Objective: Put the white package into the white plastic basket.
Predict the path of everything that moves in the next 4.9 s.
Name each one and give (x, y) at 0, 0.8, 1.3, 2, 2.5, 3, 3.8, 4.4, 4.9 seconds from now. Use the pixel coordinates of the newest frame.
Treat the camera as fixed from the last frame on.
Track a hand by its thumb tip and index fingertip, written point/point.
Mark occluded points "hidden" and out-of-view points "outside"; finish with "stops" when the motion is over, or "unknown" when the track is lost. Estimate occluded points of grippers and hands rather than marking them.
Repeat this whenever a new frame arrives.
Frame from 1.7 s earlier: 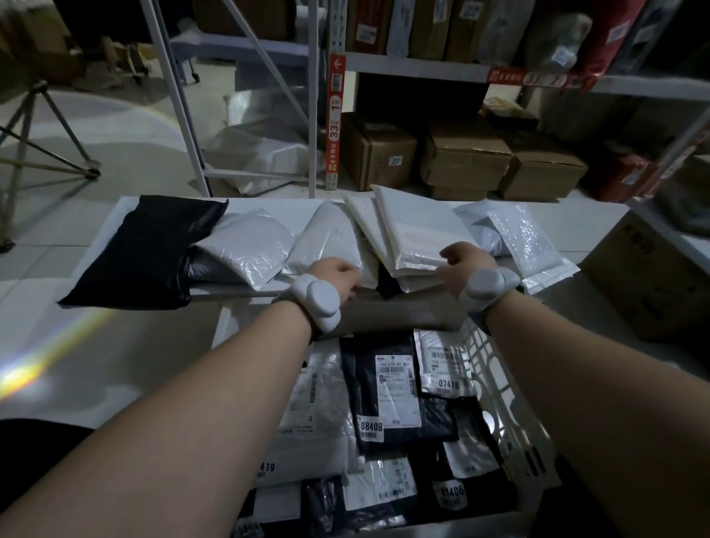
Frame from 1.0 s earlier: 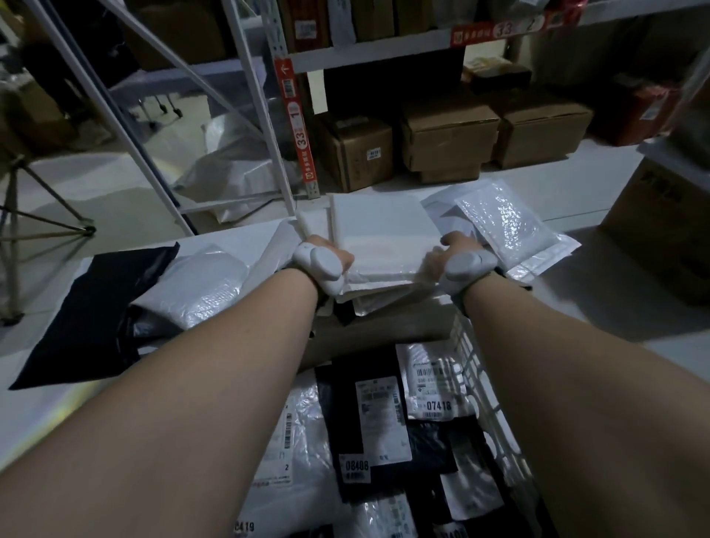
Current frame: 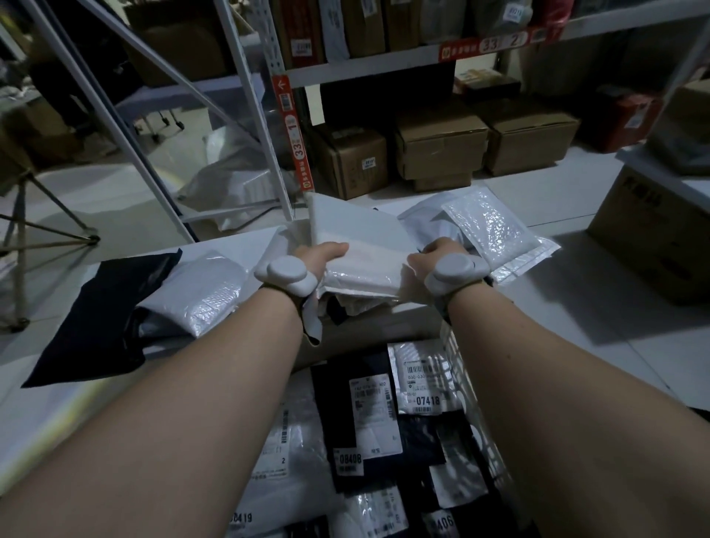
large white padded mailer: (364, 251) (326, 316) (322, 353) (265, 333) (152, 309) (161, 339) (276, 355) (298, 404) (317, 476)
left hand: (349, 241)/(342, 249) (283, 357)/(275, 329) (265, 420)/(273, 349) (269, 343)/(230, 307) (154, 298)/(176, 269) (148, 300)/(226, 287) (240, 331)/(260, 320) (197, 333)/(199, 325) (266, 381)/(265, 392)
right hand: (412, 260)/(422, 258) (375, 292)/(373, 315) (365, 343)/(359, 340) (270, 306)/(308, 301) (187, 295)/(217, 289) (248, 257)/(237, 283) (347, 294)/(356, 322) (348, 333)/(373, 356) (321, 412)/(361, 399)

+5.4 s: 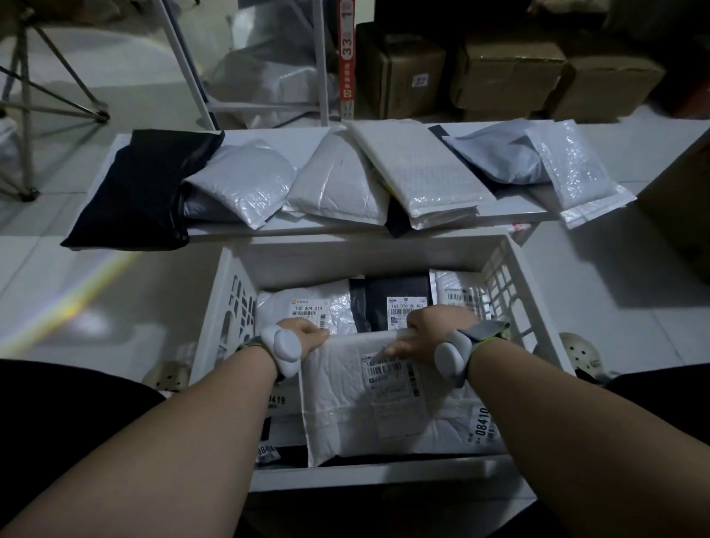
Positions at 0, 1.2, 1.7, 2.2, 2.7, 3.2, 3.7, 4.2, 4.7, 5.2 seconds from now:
white bubble mailer: (419, 170) (419, 170) (419, 170) (419, 170) (419, 170) (419, 170) (419, 170) (430, 159) (428, 164) (431, 134)
left hand: (330, 330)/(321, 339) (332, 349)/(331, 345) (341, 360)/(336, 366) (343, 346)/(342, 344) (343, 305)/(358, 309) (335, 223)/(343, 230) (374, 155)/(376, 163) (413, 151)/(389, 154) (411, 166)/(396, 182) (420, 156)/(402, 152)
right hand: (381, 350)/(417, 340) (421, 346)/(427, 341) (434, 337)/(432, 335) (431, 333)/(429, 327) (416, 309)/(420, 311) (440, 217)/(442, 221) (470, 163)/(467, 169) (473, 132)/(475, 155) (467, 168)/(474, 162) (459, 167)/(467, 177)

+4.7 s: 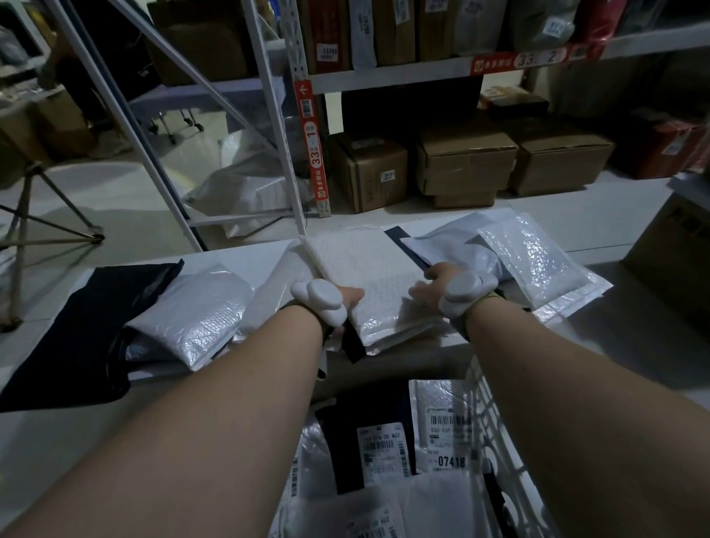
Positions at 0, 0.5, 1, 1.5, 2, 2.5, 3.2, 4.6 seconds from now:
white bubble mailer: (377, 283) (375, 253) (371, 268) (323, 341) (344, 396) (329, 447) (331, 451) (321, 459)
left hand: (359, 287)/(347, 304) (365, 279)/(352, 270) (316, 325)/(318, 293) (255, 354)/(264, 366) (273, 423)/(279, 408) (258, 451)/(261, 453) (299, 432)/(297, 460) (242, 396)/(274, 428)
right hand: (418, 284)/(428, 272) (409, 283)/(422, 288) (403, 262)/(402, 271) (355, 358)/(352, 345) (369, 426)/(376, 410) (373, 466)/(372, 463) (343, 440)/(345, 425) (364, 439)/(364, 424)

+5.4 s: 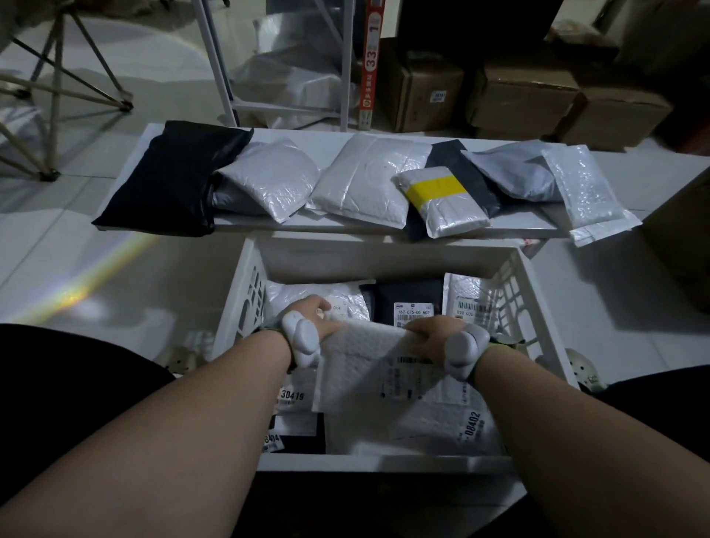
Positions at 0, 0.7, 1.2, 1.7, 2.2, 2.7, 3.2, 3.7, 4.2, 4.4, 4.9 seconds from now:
white bubble mailer: (399, 377) (417, 411) (418, 411) (420, 402) stops
creased white padded mailer: (366, 180) (366, 180) (366, 180) (366, 180) (366, 180) (366, 180) (329, 105) (315, 115) (275, 69) (286, 84) (411, 234)
left hand: (340, 321)/(333, 309) (352, 363)/(347, 360) (358, 361)/(358, 347) (365, 325)/(363, 315) (357, 230)/(354, 225) (350, 182)/(338, 171) (338, 183)/(322, 178) (320, 161)/(311, 196) (337, 149)/(320, 168) (353, 167)/(332, 177) (378, 259)/(365, 242)
right hand: (414, 341)/(399, 333) (435, 360)/(426, 357) (432, 346)/(426, 342) (425, 332)/(422, 322) (428, 249)/(426, 244) (396, 208)/(404, 215) (385, 184)/(387, 197) (386, 196)/(400, 191) (390, 192)/(389, 178) (402, 212)/(404, 201) (440, 250)/(419, 252)

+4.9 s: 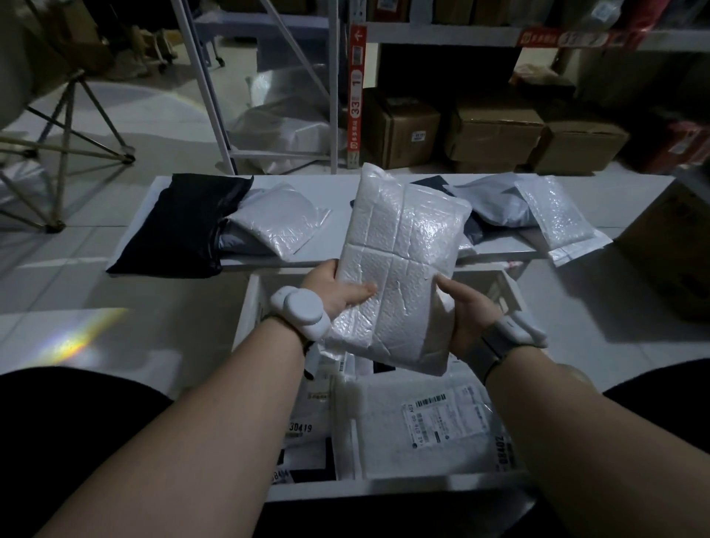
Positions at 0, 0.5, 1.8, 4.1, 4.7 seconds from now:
creased white padded mailer: (399, 272) (400, 318) (375, 345) (350, 426) (355, 425)
left hand: (375, 289)/(362, 274) (376, 332)/(361, 323) (387, 309)/(376, 327) (287, 377)/(283, 384) (312, 379)/(317, 363)
right hand: (430, 277)/(412, 280) (409, 303)/(416, 319) (415, 302)/(391, 325) (406, 389)/(406, 381) (404, 377)/(402, 369)

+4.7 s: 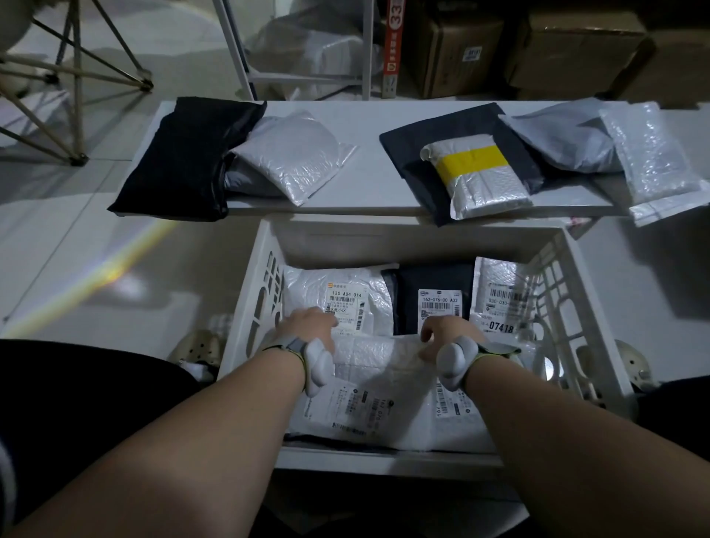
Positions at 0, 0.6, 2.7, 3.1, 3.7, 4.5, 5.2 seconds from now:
creased white padded mailer: (368, 390) (365, 397) (359, 378) stops
small glossy white mailer: (294, 154) (294, 154) (281, 153) (303, 160) (329, 152) (408, 229) (419, 295)
left hand: (325, 338)/(332, 321) (335, 344)/(335, 341) (235, 141)/(226, 143) (252, 147)/(251, 148) (285, 131)/(279, 140) (364, 263)/(363, 241) (382, 323)/(374, 322)
right hand: (427, 345)/(425, 335) (415, 343)/(407, 334) (311, 140)/(310, 150) (314, 164)/(333, 174) (328, 159)/(344, 172) (435, 238)/(430, 247) (445, 313)/(447, 314)

